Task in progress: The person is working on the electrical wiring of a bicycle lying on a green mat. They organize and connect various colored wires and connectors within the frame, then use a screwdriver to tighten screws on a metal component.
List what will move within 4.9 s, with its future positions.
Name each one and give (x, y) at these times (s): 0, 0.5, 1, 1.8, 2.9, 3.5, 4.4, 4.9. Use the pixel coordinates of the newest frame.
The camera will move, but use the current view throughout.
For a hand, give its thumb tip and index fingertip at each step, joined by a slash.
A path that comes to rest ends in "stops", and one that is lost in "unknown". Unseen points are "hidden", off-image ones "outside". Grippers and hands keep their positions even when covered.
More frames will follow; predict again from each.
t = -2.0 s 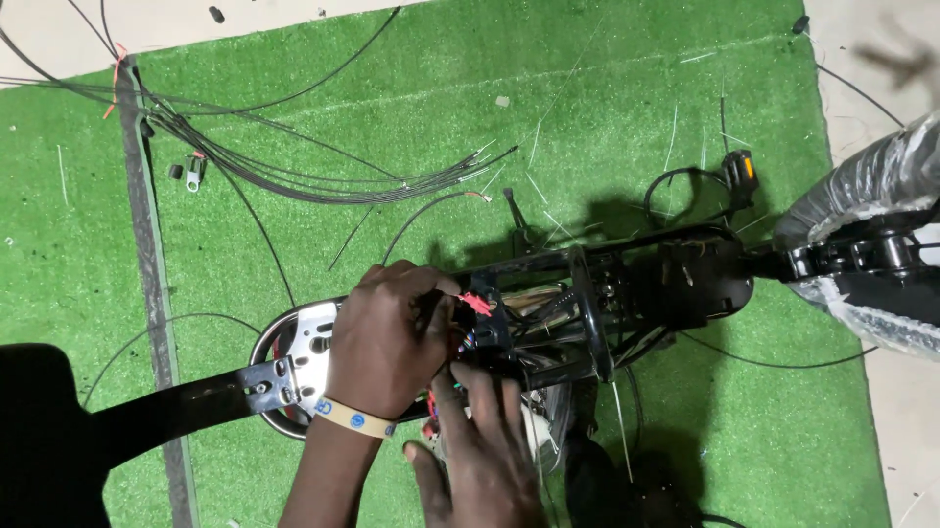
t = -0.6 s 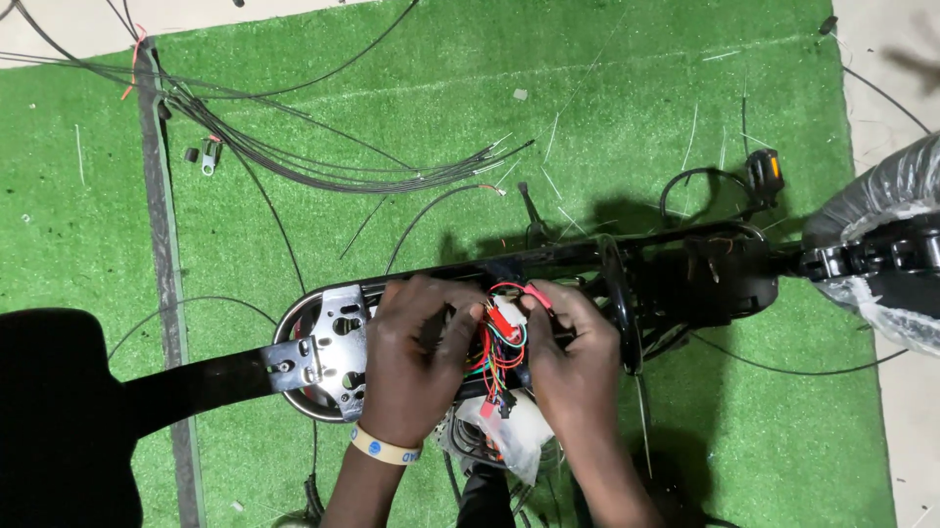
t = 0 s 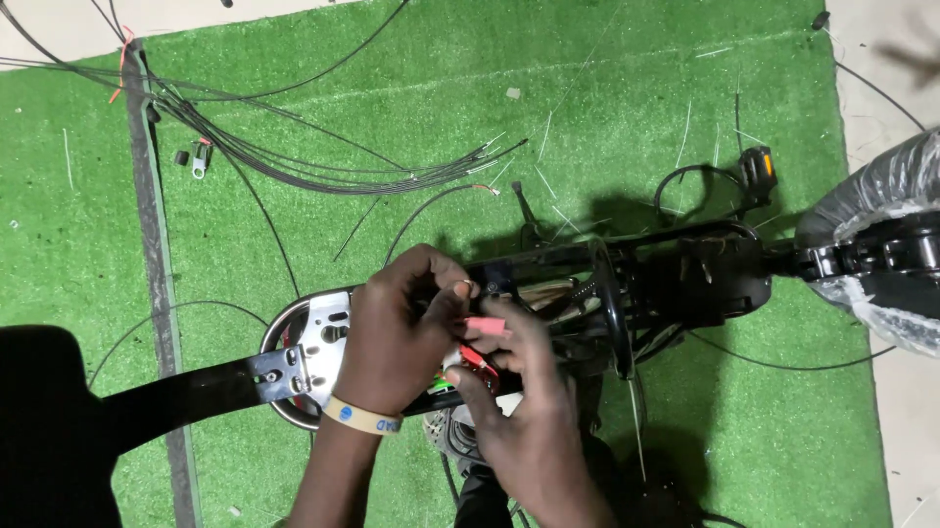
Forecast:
bundle of colored wires with connectors: (474, 361) (483, 386) (493, 382) (497, 381) (507, 371) (498, 364) stops
left hand: (461, 291)/(461, 294) (468, 315)/(480, 292) (476, 310)/(477, 304) (466, 319)/(473, 308) (476, 306)/(431, 266) (452, 306)/(444, 275) (465, 328)/(481, 290) (476, 312)/(465, 287)
right hand: (450, 375)/(489, 302) (481, 427)/(470, 430) (557, 335)/(533, 312) (522, 313)/(500, 291) (505, 308)/(510, 295) (525, 324)/(526, 325) (524, 283)/(510, 284) (527, 314)/(511, 285)

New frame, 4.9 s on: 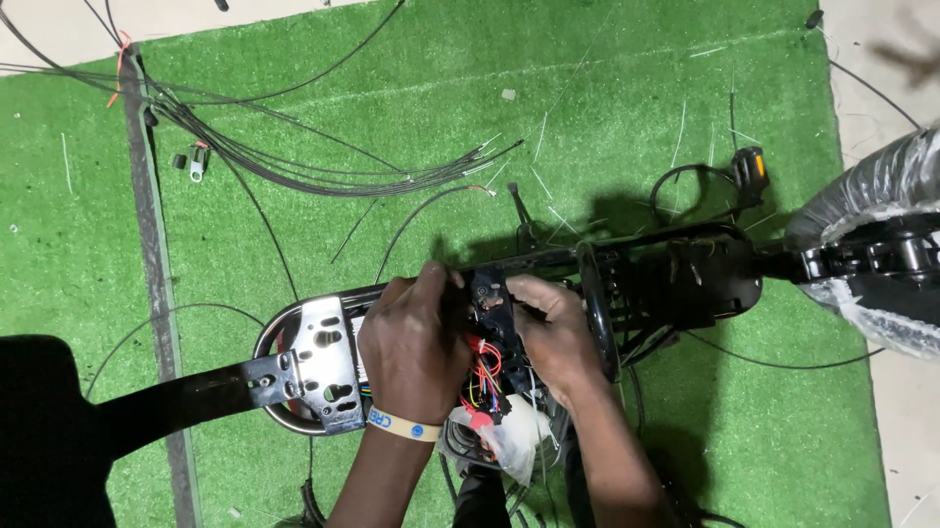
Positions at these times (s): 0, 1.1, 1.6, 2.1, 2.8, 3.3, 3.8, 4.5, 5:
left hand: (463, 317)/(451, 292) (453, 293)/(437, 268) (455, 317)/(443, 286) (464, 304)/(481, 303) (478, 297)/(479, 293) (524, 310)/(511, 294) (515, 308)/(531, 302) (512, 312)/(521, 305) (512, 310)/(519, 308)
right hand: (517, 317)/(500, 288) (505, 292)/(511, 277) (521, 275)/(507, 280) (515, 309)/(509, 292) (510, 316)/(497, 295) (528, 306)/(522, 300) (534, 311)/(534, 288) (545, 324)/(528, 292) (524, 314)/(516, 314)

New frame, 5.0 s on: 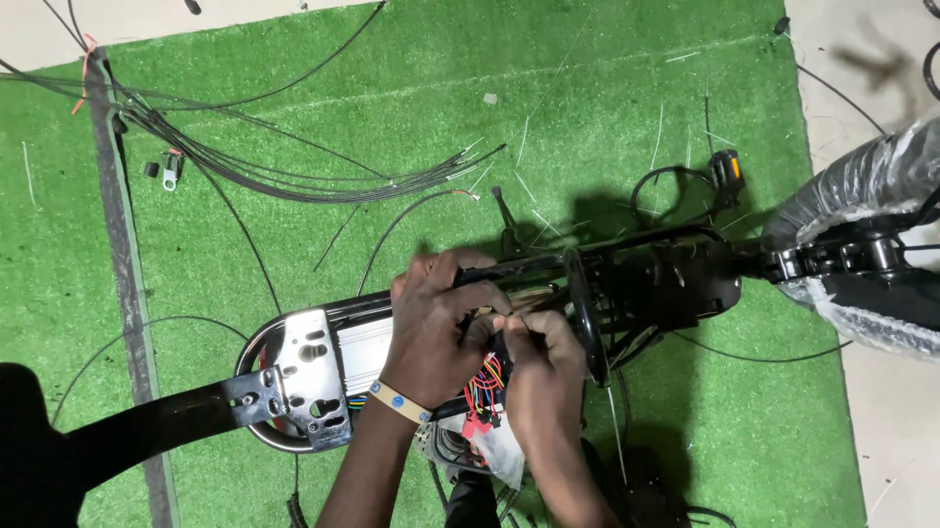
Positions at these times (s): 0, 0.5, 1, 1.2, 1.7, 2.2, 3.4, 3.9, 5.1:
left hand: (499, 319)/(506, 317) (502, 316)/(508, 312) (516, 317)/(520, 308) stops
right hand: (511, 322)/(503, 322) (626, 327)/(630, 322) (535, 299)/(527, 298) (535, 326)/(530, 309) (526, 307)/(524, 311) (549, 304)/(538, 303) (525, 313)/(521, 301) (519, 308)/(512, 295) (524, 314)/(511, 288)

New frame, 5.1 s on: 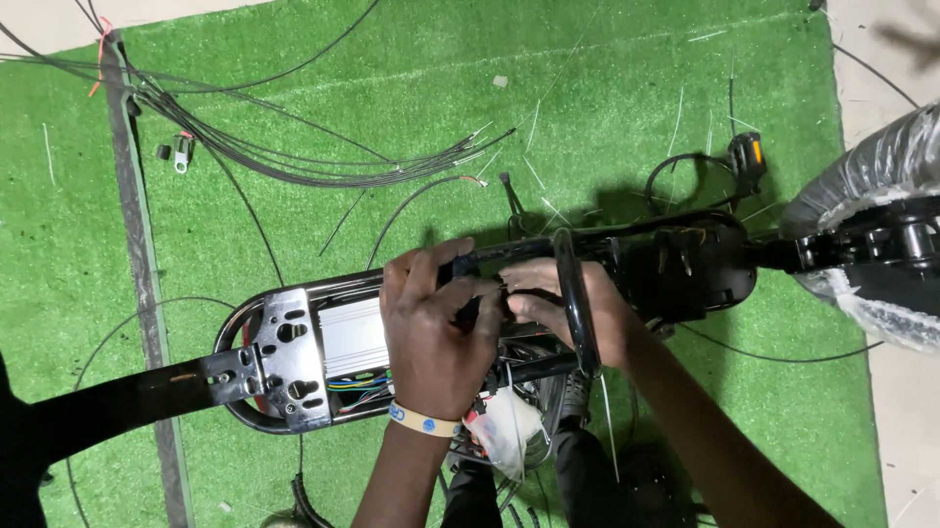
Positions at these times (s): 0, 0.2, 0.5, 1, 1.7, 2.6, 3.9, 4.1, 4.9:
small thin screwdriver: (507, 292) (511, 290) (518, 292) (535, 310) (512, 301) (510, 305) (513, 316) (511, 311) (515, 307)
left hand: (491, 297)/(497, 293) (494, 296)/(496, 288) (502, 301)/(497, 295) (503, 310)/(494, 295) (505, 314)/(495, 306) (506, 320)/(498, 312) (495, 321)/(492, 314) (493, 318)/(489, 313) (496, 320)/(496, 320)
right hand: (510, 306)/(498, 278) (512, 300)/(505, 272) (517, 305)/(504, 279) (547, 295)/(542, 291) (518, 308)/(516, 302) (514, 309)/(516, 305) (513, 300)/(518, 318) (516, 303)/(511, 311) (539, 279)/(541, 290)

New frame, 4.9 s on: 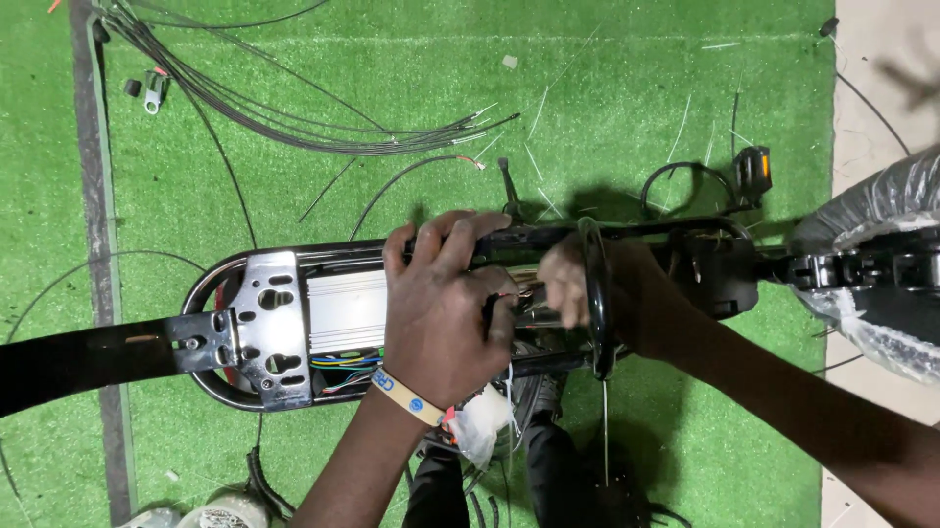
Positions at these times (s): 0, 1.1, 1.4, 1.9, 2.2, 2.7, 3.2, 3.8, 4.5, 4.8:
right hand: (554, 267)/(551, 279) (528, 299)/(529, 297) (544, 261)/(541, 309) (532, 297)/(524, 281) (530, 308)/(538, 312) (531, 303)/(524, 311) (533, 300)/(535, 309) (528, 300)/(529, 290) (557, 331)/(533, 316) (536, 306)/(542, 311)

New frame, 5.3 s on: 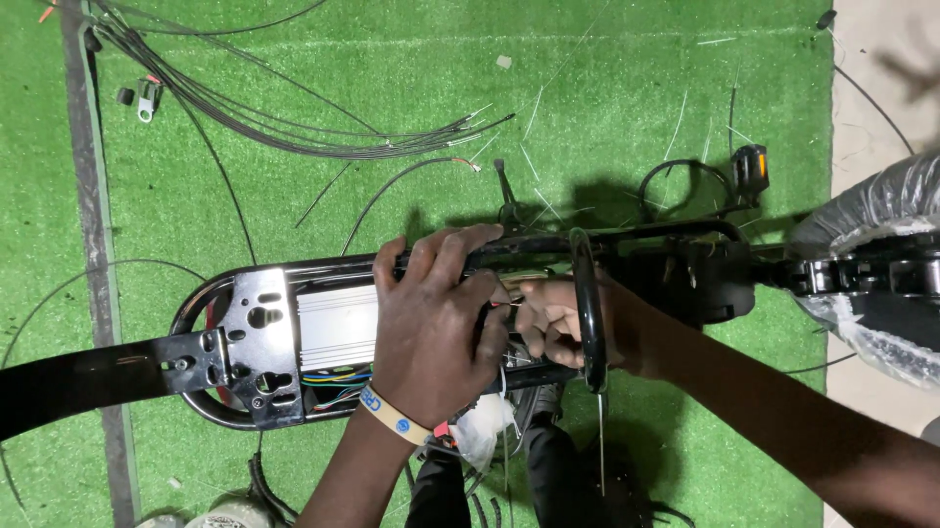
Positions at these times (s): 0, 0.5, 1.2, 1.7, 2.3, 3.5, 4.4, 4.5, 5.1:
right hand: (521, 291)/(521, 330) (515, 314)/(530, 323) (519, 307)/(524, 323) (529, 285)/(527, 311) (517, 309)/(525, 325) (519, 286)/(516, 312) (513, 275)/(522, 320) (548, 289)/(548, 310) (531, 299)/(514, 285)

